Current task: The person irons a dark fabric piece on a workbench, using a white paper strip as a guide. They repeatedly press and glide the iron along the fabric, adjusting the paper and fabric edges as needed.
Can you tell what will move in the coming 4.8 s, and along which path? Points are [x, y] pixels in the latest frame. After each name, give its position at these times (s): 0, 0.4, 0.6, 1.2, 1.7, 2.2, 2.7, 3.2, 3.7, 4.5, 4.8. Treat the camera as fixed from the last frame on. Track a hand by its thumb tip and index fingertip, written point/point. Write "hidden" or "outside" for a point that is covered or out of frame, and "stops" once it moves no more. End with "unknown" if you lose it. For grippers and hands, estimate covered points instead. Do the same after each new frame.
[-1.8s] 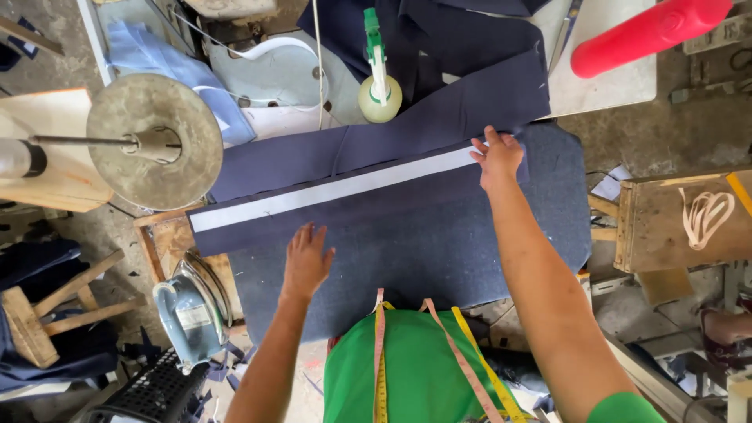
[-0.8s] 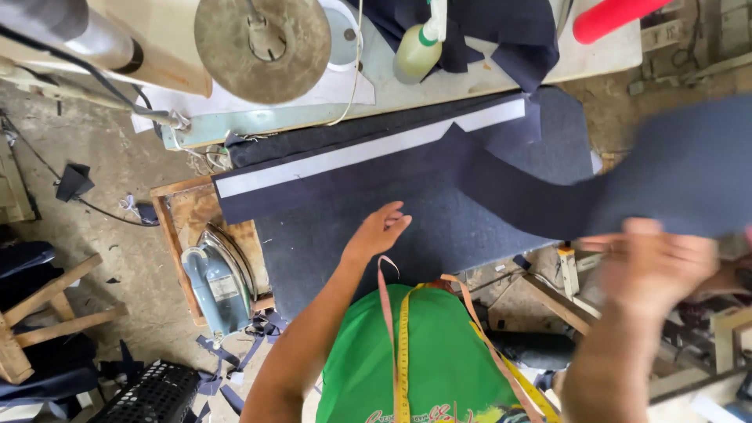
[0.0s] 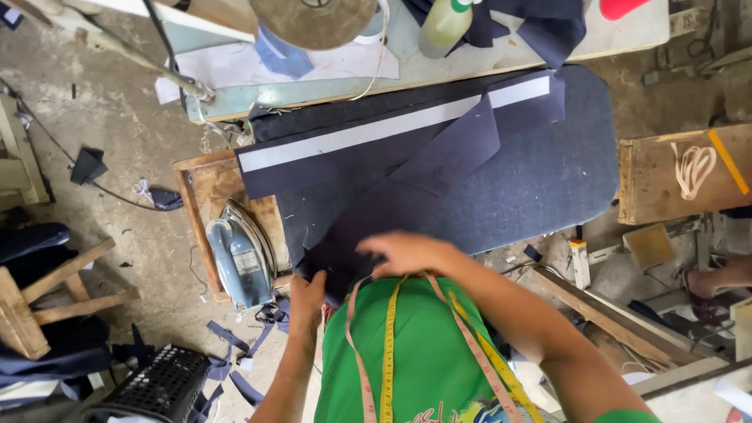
long dark navy fabric piece: [399, 200] [403, 223] [402, 222] [425, 215] [426, 209] [434, 209] stops
blue and chrome iron: [241, 258] [241, 258] [241, 258] [241, 258] [241, 258] [241, 256] [326, 262] [327, 251] [326, 244] [346, 263] [326, 238]
left hand: [323, 270]/[321, 260] [288, 277]/[288, 271] [288, 258]/[278, 247] [299, 242]/[290, 239] [242, 257]/[218, 251] [236, 240]/[218, 243] [336, 250]/[306, 244] [335, 234]/[306, 241] [333, 229]/[305, 236] [350, 248]/[325, 259] [330, 221]/[309, 232]
right hand: [376, 267]/[361, 242] [432, 189]/[423, 172] [468, 190]/[470, 185] [538, 178]/[551, 181] [443, 215]/[441, 193] [395, 235]/[385, 211] [472, 196]/[479, 174] [478, 187]/[483, 185] [478, 184]/[481, 180] stops

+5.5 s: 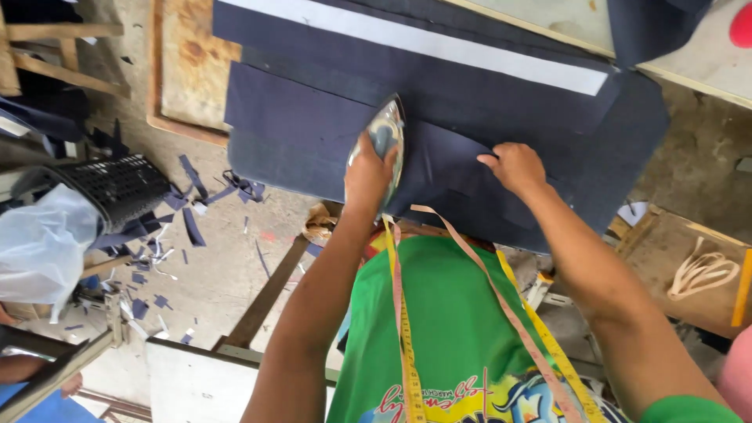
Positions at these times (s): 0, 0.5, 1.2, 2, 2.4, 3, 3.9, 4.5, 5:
long dark navy fabric piece: [417, 149] [437, 158] [408, 147] stops
blue and chrome iron: [378, 159] [411, 155] [415, 162] [414, 175] [415, 196] [398, 174] [521, 194] [362, 151] [219, 126]
left hand: [396, 151]/[366, 137] [425, 148]/[391, 143] [427, 153]/[393, 150] [428, 171]/[394, 164] [437, 196]/[407, 179] [412, 169]/[381, 158] [557, 212]/[548, 179] [374, 141]/[344, 132] [218, 97]/[195, 109]
right hand: [482, 160]/[497, 159] [481, 158]/[496, 163] [547, 181]/[553, 178] [550, 190]/[554, 189] [555, 187]/[556, 186] [555, 185]/[556, 187] [566, 209]/[569, 207] [535, 204]/[561, 204] [472, 176]/[517, 166]

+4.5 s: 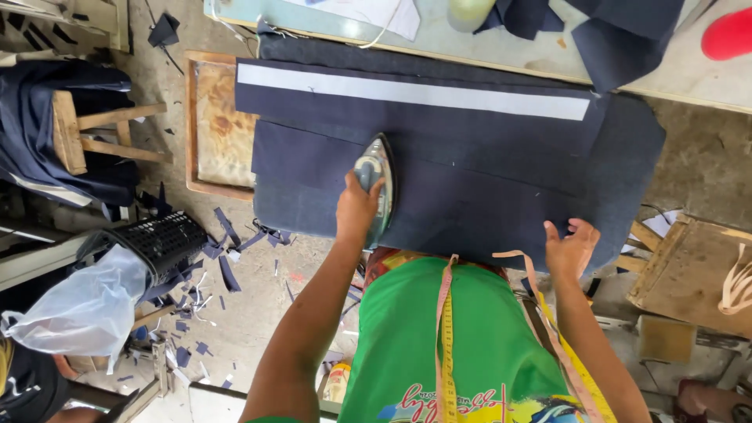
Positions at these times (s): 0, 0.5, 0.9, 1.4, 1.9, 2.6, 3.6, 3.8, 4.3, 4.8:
blue and chrome iron: [371, 190] [246, 181] [213, 166] [218, 155] stops
white paper strip: hidden hidden hidden hidden hidden [295, 135] [417, 207] [427, 214] [436, 251] [380, 230]
left hand: [381, 180]/[354, 175] [243, 157]/[225, 168] [216, 146]/[193, 139] [213, 140]/[197, 137] [225, 198]/[227, 191] [286, 160]/[287, 126] [307, 188]/[309, 191] [348, 191]/[350, 194] [240, 163]/[260, 185] [346, 221]/[346, 213]
right hand: [546, 225]/[571, 222] [477, 203]/[520, 190] [496, 194]/[541, 182] [424, 187]/[450, 158] [357, 19]/outside [288, 169]/[299, 163] [555, 221]/[561, 208] [475, 219]/[482, 188] [397, 230]/[403, 233] [369, 223]/[372, 223]

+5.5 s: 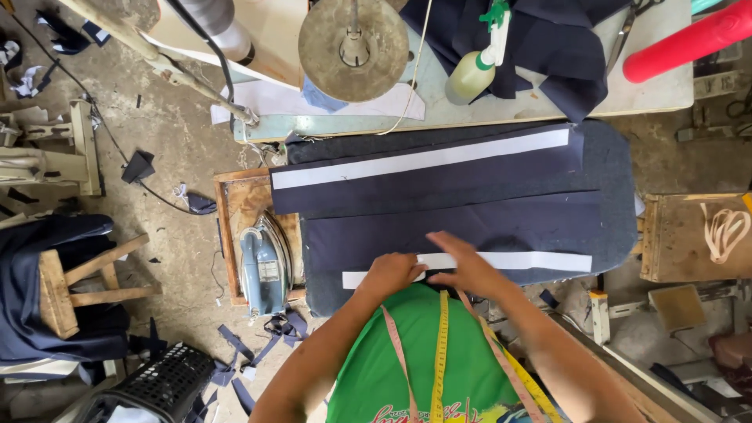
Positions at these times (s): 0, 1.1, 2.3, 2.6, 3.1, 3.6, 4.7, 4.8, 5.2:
blue and chrome iron: [266, 267] [266, 267] [266, 267] [266, 267] [265, 263] [282, 278] [305, 263] stops
white paper strip: [468, 261] [412, 258] [423, 264] stops
left hand: [422, 268]/[412, 266] [327, 246]/[330, 243] [320, 263]/[315, 255] [263, 255]/[236, 249] [268, 251]/[236, 247] [301, 278]/[278, 257] [332, 270]/[319, 243] stops
right hand: [435, 277]/[433, 236] [404, 262]/[404, 258] [384, 235]/[393, 230] stops

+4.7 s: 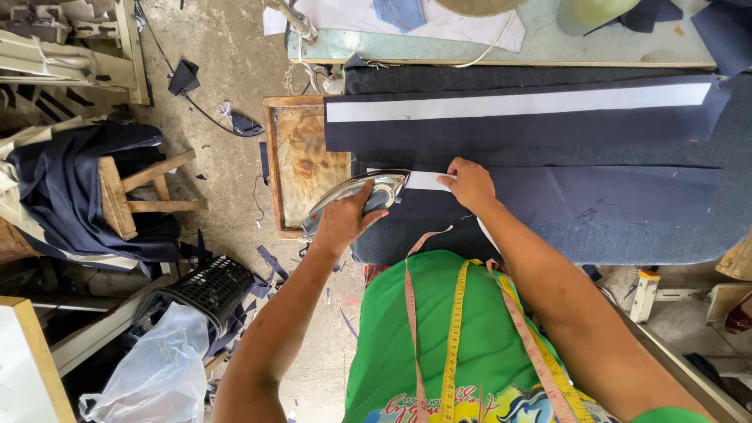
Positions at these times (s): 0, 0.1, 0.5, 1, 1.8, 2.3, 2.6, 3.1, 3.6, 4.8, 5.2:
blue and chrome iron: [356, 202] [357, 202] [360, 201] [363, 198] [391, 186] [408, 185] [416, 185] [437, 185] [444, 187] [502, 186] [515, 186]
white paper strip: [479, 222] [480, 222] [482, 223] [482, 224] [514, 186] [513, 186] [511, 185] [536, 187] [523, 183] [526, 182] [531, 182]
left hand: [384, 214]/[372, 183] [385, 215]/[374, 184] [386, 217]/[376, 187] [387, 214]/[379, 184] [410, 209]/[406, 178] [422, 211]/[421, 179] [429, 211]/[430, 178] [448, 214]/[445, 179] [455, 215]/[451, 180] [519, 216]/[509, 181] [533, 215]/[521, 180]
right hand: [442, 179]/[451, 176] [442, 179]/[451, 176] [443, 179]/[451, 176] [443, 179]/[451, 175] [516, 182]/[524, 184] [514, 180]/[520, 182] [515, 179]/[520, 181] [550, 186]/[555, 184] [554, 178]/[559, 179] [582, 182]/[592, 184] [609, 179]/[619, 182]

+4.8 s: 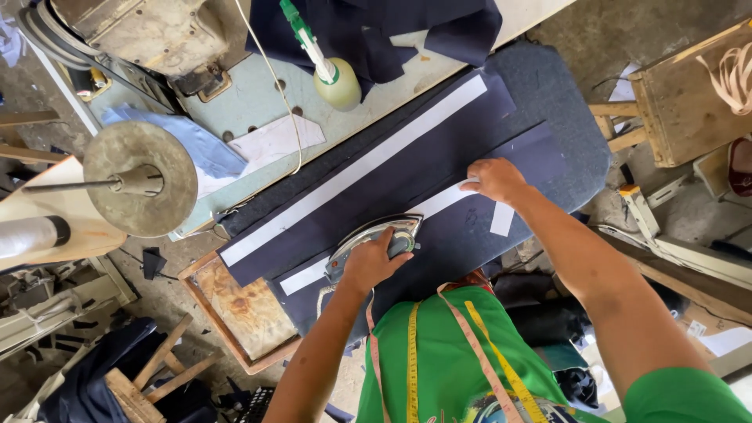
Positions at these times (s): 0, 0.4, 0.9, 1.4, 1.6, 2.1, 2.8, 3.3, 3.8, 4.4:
blue and chrome iron: [374, 246] [384, 240] [393, 234] [394, 237] [394, 237] [405, 226] [416, 219] [421, 215] [426, 212] [428, 211]
white paper strip: [418, 211] [422, 210] [428, 206] [428, 209] [426, 209] [431, 205] stops
left hand: [409, 256]/[391, 228] [419, 249]/[400, 222] [430, 244]/[410, 216] [427, 247]/[409, 220] [426, 248]/[409, 220] [439, 235]/[419, 208] [452, 226]/[431, 200] [453, 225]/[432, 198] [457, 223]/[437, 195] [460, 222]/[440, 195]
right hand: [459, 187]/[471, 182] [478, 173]/[489, 168] [491, 174]/[500, 166] [494, 168]/[500, 166] [492, 169]/[499, 167] [496, 169]/[504, 166] [534, 145]/[540, 140] stops

